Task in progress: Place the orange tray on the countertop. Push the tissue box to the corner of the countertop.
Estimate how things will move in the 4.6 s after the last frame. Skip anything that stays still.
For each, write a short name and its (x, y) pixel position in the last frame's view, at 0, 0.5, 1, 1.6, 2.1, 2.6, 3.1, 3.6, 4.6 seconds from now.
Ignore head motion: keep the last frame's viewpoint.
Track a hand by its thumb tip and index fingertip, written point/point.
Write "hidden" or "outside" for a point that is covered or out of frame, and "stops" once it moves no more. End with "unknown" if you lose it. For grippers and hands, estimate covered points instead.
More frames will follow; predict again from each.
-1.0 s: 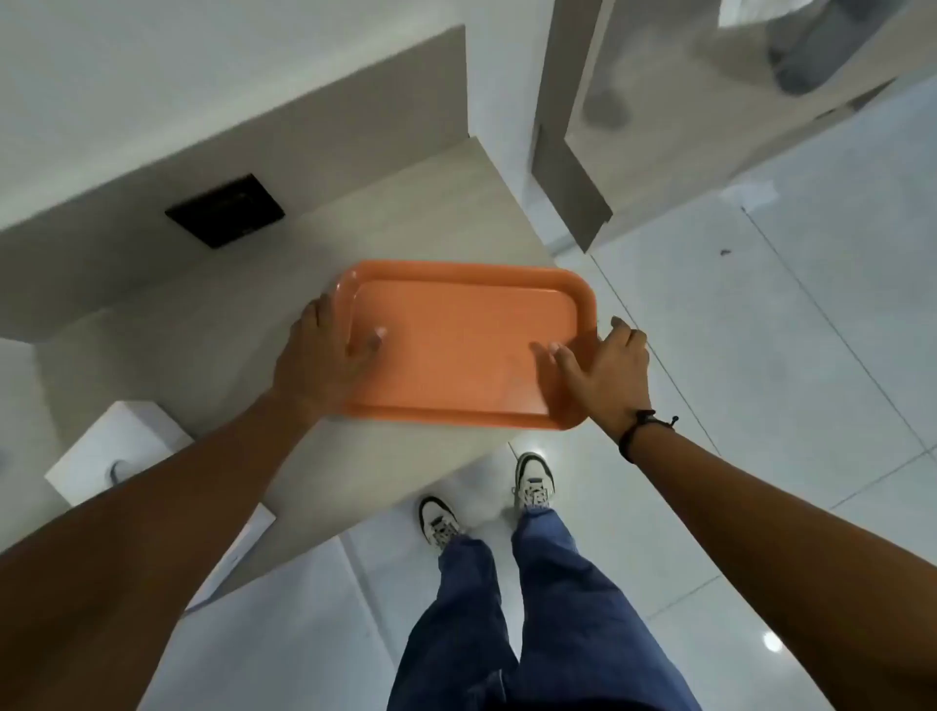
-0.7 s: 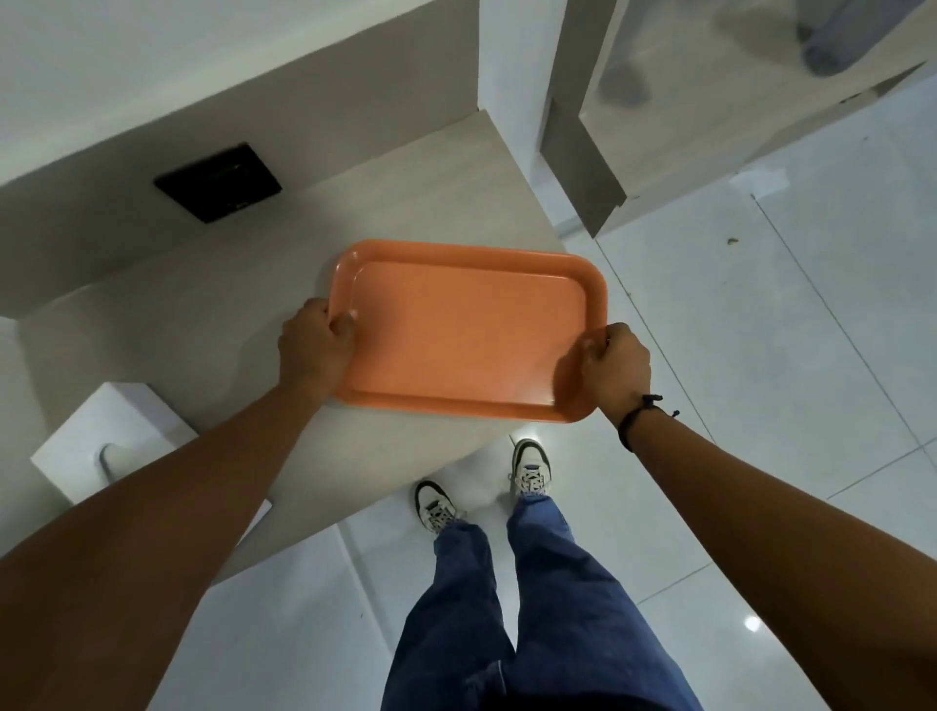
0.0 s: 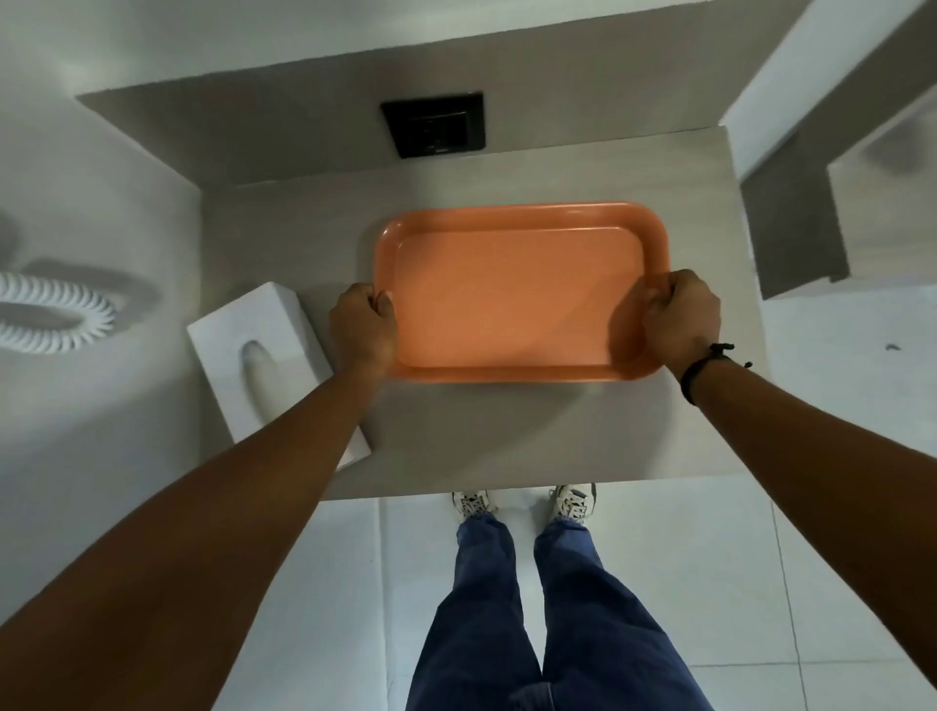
orange plastic tray: (521, 293) (503, 270) (502, 268) (495, 230) stops
white tissue box: (274, 378) (274, 378) (274, 378) (274, 378) (274, 378) (260, 390) (246, 331) (229, 276) (211, 259)
left hand: (381, 291)/(384, 314) (361, 279)/(357, 282) (449, 355)/(386, 309) (444, 316)/(381, 271) (386, 310)/(308, 273) (322, 373)/(215, 384) (305, 329)/(206, 312) (283, 277)/(191, 246) (284, 350)/(207, 330)
right hand: (665, 291)/(664, 292) (633, 259)/(652, 248) (560, 349)/(606, 293) (555, 306)/(599, 246) (464, 352)/(484, 268) (415, 438)/(398, 365) (416, 434)/(398, 365) (415, 435)/(395, 366) (263, 277)/(284, 250)

